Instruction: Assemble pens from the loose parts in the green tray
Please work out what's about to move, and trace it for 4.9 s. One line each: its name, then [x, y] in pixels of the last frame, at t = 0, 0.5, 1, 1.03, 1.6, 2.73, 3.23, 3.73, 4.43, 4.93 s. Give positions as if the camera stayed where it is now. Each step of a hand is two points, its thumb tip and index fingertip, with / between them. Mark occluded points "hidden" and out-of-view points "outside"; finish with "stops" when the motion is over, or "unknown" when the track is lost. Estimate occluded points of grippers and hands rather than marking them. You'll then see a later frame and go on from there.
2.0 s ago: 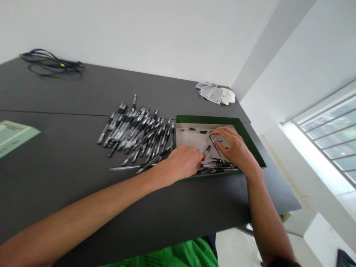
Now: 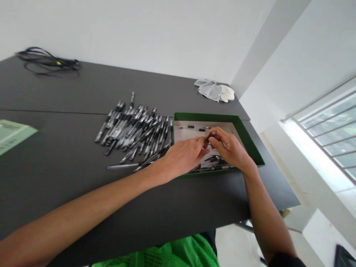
thin ink refill: hidden [210, 152] [239, 120] [243, 122] [238, 127] hidden hidden hidden hidden hidden
left hand: [207, 150]/[205, 142] [204, 150]/[203, 145] [206, 150]/[198, 155] stops
right hand: [210, 139]/[206, 139] [215, 154]/[213, 151] [231, 127]/[227, 129] [238, 125]/[232, 128] [234, 129]/[227, 132] [206, 154]/[203, 154] [208, 155]/[209, 161] [204, 166]/[205, 171] [204, 162]/[211, 173] [207, 154]/[210, 164]

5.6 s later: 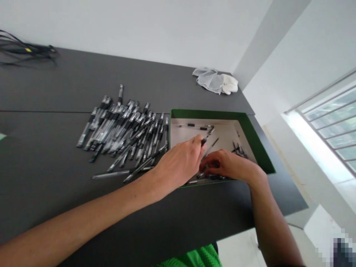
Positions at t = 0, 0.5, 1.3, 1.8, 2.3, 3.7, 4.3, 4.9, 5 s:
clear pen barrel with black grip: [203, 142] [204, 146] [205, 146] [204, 146] [204, 146] [208, 151] stops
left hand: [204, 146]/[201, 145] [203, 151]/[200, 148] [202, 150]/[200, 147] [203, 151]/[200, 144] [203, 152]/[200, 144] [205, 157]/[201, 153] [208, 159]/[202, 156] stops
right hand: [206, 170]/[200, 172] [235, 146]/[230, 148] [246, 160]/[238, 157] [232, 165]/[227, 162] [226, 166]/[228, 167] [220, 146]/[215, 145] [221, 147]/[223, 157] [214, 154]/[218, 153] [214, 154]/[218, 152]

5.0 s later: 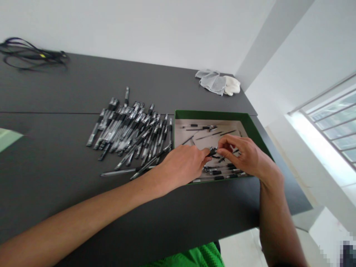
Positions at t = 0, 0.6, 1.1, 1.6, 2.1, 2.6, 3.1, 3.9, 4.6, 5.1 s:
small silver pen tip: [217, 149] [218, 149] [218, 148] [221, 148] [223, 147] [222, 150] [223, 152] [224, 148] stops
right hand: [217, 153]/[221, 151] [218, 152]/[221, 151] [218, 150]/[220, 152] [221, 150]/[222, 151] [227, 149]/[222, 147] [224, 153]/[221, 149] [223, 156]/[227, 157] [224, 152]/[222, 151] [227, 149]/[226, 146] [226, 152]/[223, 147]

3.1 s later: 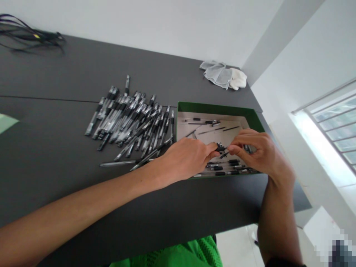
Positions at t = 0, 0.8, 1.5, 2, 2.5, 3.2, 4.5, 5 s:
right hand: [227, 151]/[231, 153] [228, 148]/[226, 147] [231, 145]/[230, 142] [230, 147]/[228, 143] [229, 149]/[227, 145] [232, 148]/[232, 144] [228, 148]/[240, 156] [229, 152]/[245, 160]

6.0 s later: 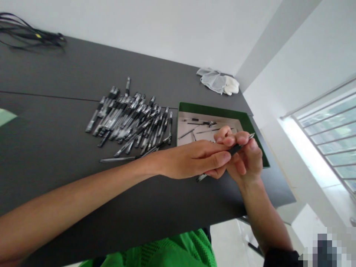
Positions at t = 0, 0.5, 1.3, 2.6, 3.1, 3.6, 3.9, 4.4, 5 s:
clear pen barrel with black grip: [225, 156] [222, 139] [204, 130] [208, 135] [208, 131] [147, 95] hidden hidden hidden
small silver pen tip: [252, 136] [248, 126] [212, 122] hidden hidden hidden hidden hidden hidden
clear pen cap with black clip: hidden hidden [216, 148] [217, 133] [221, 126] [157, 75] hidden hidden hidden
left hand: [237, 159]/[234, 179] [232, 146]/[228, 147] [206, 135]/[204, 133] [208, 139]/[204, 141] [211, 136]/[207, 140] [155, 83]/[148, 95] [146, 86]/[135, 100] [203, 130]/[210, 132] [208, 149]/[206, 147]
right hand: [242, 143]/[213, 142] [243, 130]/[222, 124] [216, 150]/[217, 150] [219, 129]/[217, 130] [228, 122]/[218, 121] [223, 125]/[217, 121] [222, 126]/[216, 123] [216, 146]/[210, 137] [211, 162]/[210, 161]

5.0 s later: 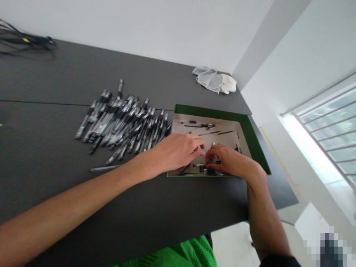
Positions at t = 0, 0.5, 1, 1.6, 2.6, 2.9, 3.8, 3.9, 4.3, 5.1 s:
clear pen barrel with black grip: hidden [206, 131] [204, 136] [206, 143] [201, 130] [201, 131] [208, 141] [206, 141] [203, 137] [206, 141]
thin ink refill: hidden hidden hidden hidden hidden hidden [239, 135] [240, 126] [253, 105] [227, 127]
left hand: [205, 153]/[203, 150] [201, 138]/[201, 139] [198, 148]/[199, 147] [199, 153]/[200, 149] [194, 144]/[197, 141] [194, 144]/[197, 142] [207, 142]/[199, 151] [205, 141]/[202, 145] [201, 142]/[203, 140] [203, 145]/[206, 140]
right hand: [208, 166]/[208, 164] [214, 135]/[215, 122] [230, 148]/[226, 144] [217, 157]/[222, 170] [222, 172]/[217, 172] [223, 171]/[214, 167] [244, 122]/[239, 126] [246, 121]/[245, 125] [235, 121]/[232, 120] [218, 148]/[215, 126]

